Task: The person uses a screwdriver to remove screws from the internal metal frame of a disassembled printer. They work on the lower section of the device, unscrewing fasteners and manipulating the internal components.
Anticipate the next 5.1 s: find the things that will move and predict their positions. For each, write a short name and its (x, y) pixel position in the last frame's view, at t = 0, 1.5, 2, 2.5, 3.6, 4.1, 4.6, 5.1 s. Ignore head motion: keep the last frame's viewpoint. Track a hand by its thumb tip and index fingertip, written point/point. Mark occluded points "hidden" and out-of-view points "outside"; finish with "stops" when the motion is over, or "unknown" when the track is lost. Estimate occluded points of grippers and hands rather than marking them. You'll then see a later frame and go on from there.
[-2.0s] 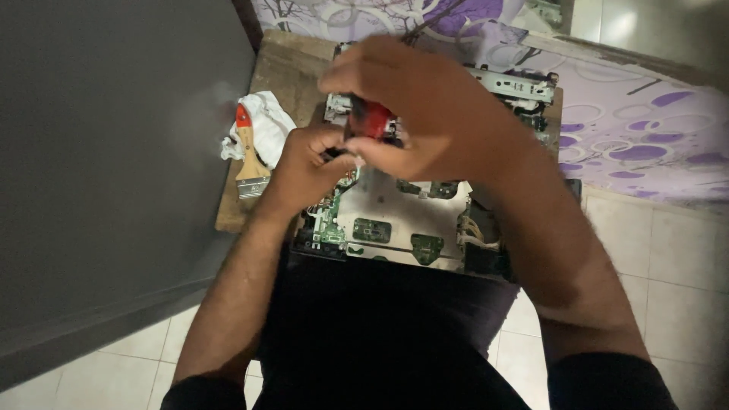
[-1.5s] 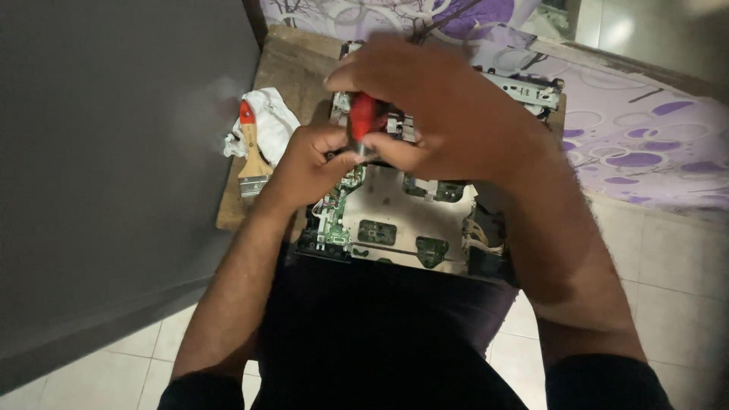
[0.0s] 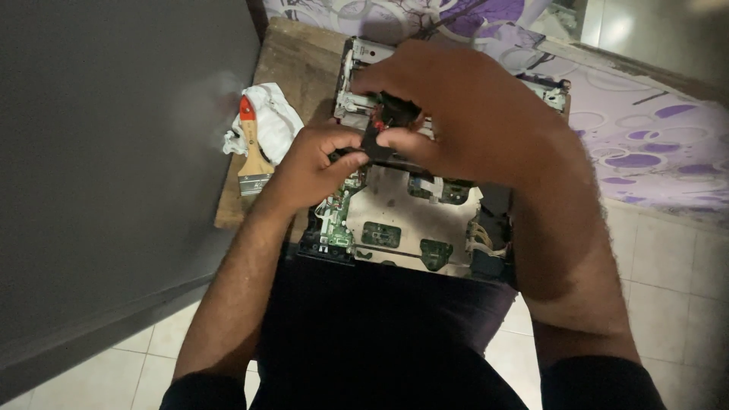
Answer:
black and red multi-bit screwdriver: (386, 118) (401, 117) (616, 262) (586, 211) (667, 279) (655, 293) (628, 292) (616, 289)
left hand: (369, 154)/(381, 150) (383, 164)/(371, 167) (512, 241)/(511, 224) (416, 210)/(419, 198) (492, 221)/(487, 191) (471, 221)/(476, 204) (450, 220)/(463, 204) (449, 219)/(454, 212)
right hand: (377, 145)/(353, 89) (373, 131)/(405, 111) (543, 267)/(566, 221) (533, 201)/(559, 181) (602, 277)/(625, 233) (589, 305)/(607, 246) (568, 301)/(581, 245) (554, 296)/(571, 246)

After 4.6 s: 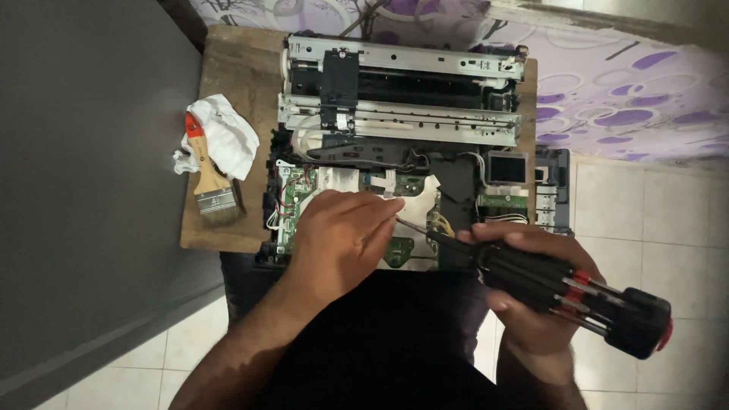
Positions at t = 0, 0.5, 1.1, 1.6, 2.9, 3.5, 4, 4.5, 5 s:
black and red multi-bit screwdriver: (556, 287) (545, 285) (531, 275) (478, 239) (278, 111) (267, 116) (260, 137) (253, 153) (277, 145)
left hand: (391, 222)/(402, 204) (392, 220)/(396, 212) (386, 219)/(392, 211) (370, 222)/(363, 207) (275, 173)/(282, 170) (275, 175)/(282, 174) (271, 170)/(269, 193) (280, 187)/(289, 190) (284, 181)/(290, 179)
right hand: (494, 303)/(510, 239) (482, 298)/(501, 241) (469, 289)/(490, 232) (412, 251)/(442, 205) (251, 162)/(270, 142) (241, 167)/(256, 139) (224, 176)/(228, 115) (218, 182)/(160, 142) (224, 177)/(189, 122)

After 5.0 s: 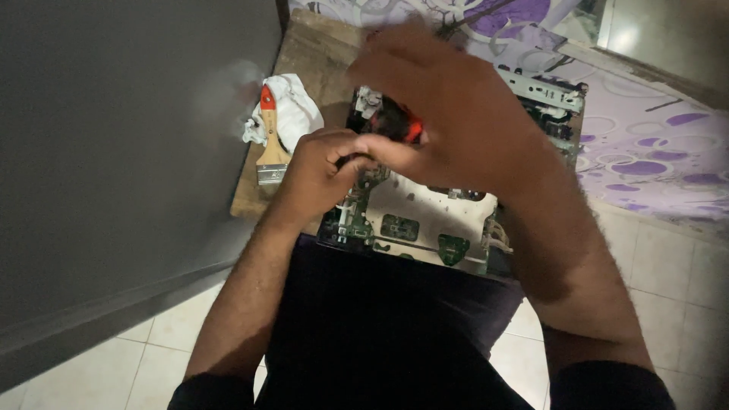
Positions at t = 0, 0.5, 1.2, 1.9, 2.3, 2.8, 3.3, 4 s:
black and red multi-bit screwdriver: (393, 123) (392, 117) (375, 118) (378, 120) (382, 118) (375, 106) (302, 112) (313, 103)
left hand: (369, 162)/(379, 160) (372, 159)/(368, 160) (368, 160)/(380, 134) (358, 156)/(366, 158) (365, 163)/(369, 148) (378, 162)/(377, 147) (291, 149)/(300, 172) (304, 136)/(288, 147)
right hand: (357, 141)/(349, 83) (366, 139)/(354, 88) (370, 133)/(348, 78) (361, 154)/(361, 95) (350, 135)/(387, 110) (343, 128)/(363, 73) (605, 270)/(668, 155) (617, 278)/(641, 230)

